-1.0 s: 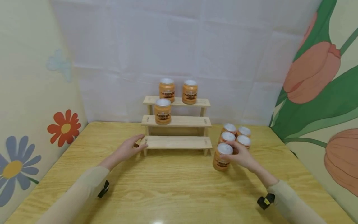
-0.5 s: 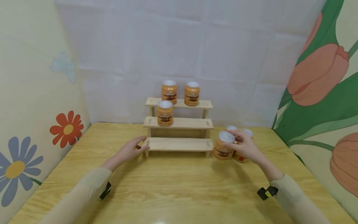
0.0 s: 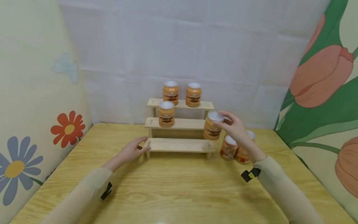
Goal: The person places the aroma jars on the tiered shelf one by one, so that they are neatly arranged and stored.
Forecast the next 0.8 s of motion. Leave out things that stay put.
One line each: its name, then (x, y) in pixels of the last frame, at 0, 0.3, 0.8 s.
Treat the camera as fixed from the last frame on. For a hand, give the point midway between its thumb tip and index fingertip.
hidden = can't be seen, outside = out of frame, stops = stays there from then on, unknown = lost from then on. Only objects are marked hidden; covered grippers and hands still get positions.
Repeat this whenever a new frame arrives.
orange aroma jar with white lid: (213, 126) (204, 119) (189, 116)
right hand: (203, 117) (195, 109) (181, 106)

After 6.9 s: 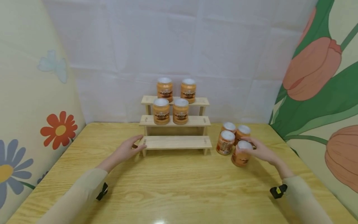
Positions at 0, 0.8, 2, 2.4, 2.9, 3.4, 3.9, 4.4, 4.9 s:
orange aroma jar with white lid: (242, 154) (238, 153) (228, 124) (215, 116) (205, 114) (200, 113) stops
right hand: (229, 143) (228, 147) (218, 115) (206, 107) (194, 104) (191, 103) (190, 103) (191, 103) (195, 107)

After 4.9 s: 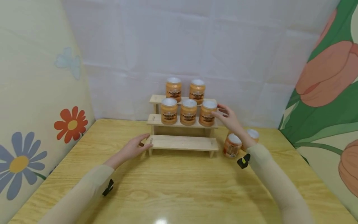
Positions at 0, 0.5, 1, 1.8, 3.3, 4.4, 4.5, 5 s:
orange aroma jar with white lid: (232, 146) (232, 146) (232, 146) (233, 149) (233, 150) (213, 139) (207, 138) (185, 132)
right hand: (203, 108) (216, 120) (221, 133) (221, 138) (220, 142) (201, 129) (197, 128) (174, 123)

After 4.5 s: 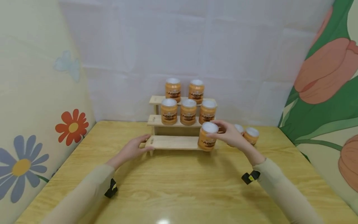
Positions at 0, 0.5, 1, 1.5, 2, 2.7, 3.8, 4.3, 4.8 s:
orange aroma jar with white lid: (208, 137) (185, 131) (172, 133) (168, 135) stops
right hand: (197, 127) (174, 123) (161, 125) (156, 128) (156, 128) (159, 127) (209, 125) (234, 122) (240, 128)

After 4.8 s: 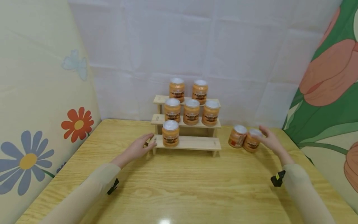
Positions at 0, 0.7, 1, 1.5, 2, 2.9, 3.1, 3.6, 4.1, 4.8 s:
orange aroma jar with white lid: (252, 141) (253, 146) (250, 148) (246, 145) (229, 134) (196, 134) (193, 135) stops
right hand: (243, 129) (241, 137) (238, 141) (234, 135) (218, 124) (184, 124) (181, 125) (179, 126) (180, 126) (190, 127)

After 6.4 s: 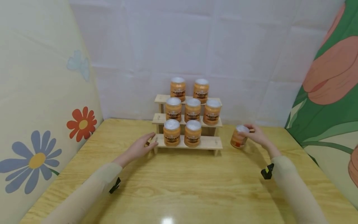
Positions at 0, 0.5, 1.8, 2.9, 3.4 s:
orange aroma jar with white lid: (239, 137) (241, 138) (238, 141) (233, 131) (218, 134)
right hand: (229, 128) (230, 129) (225, 134) (222, 122) (207, 124)

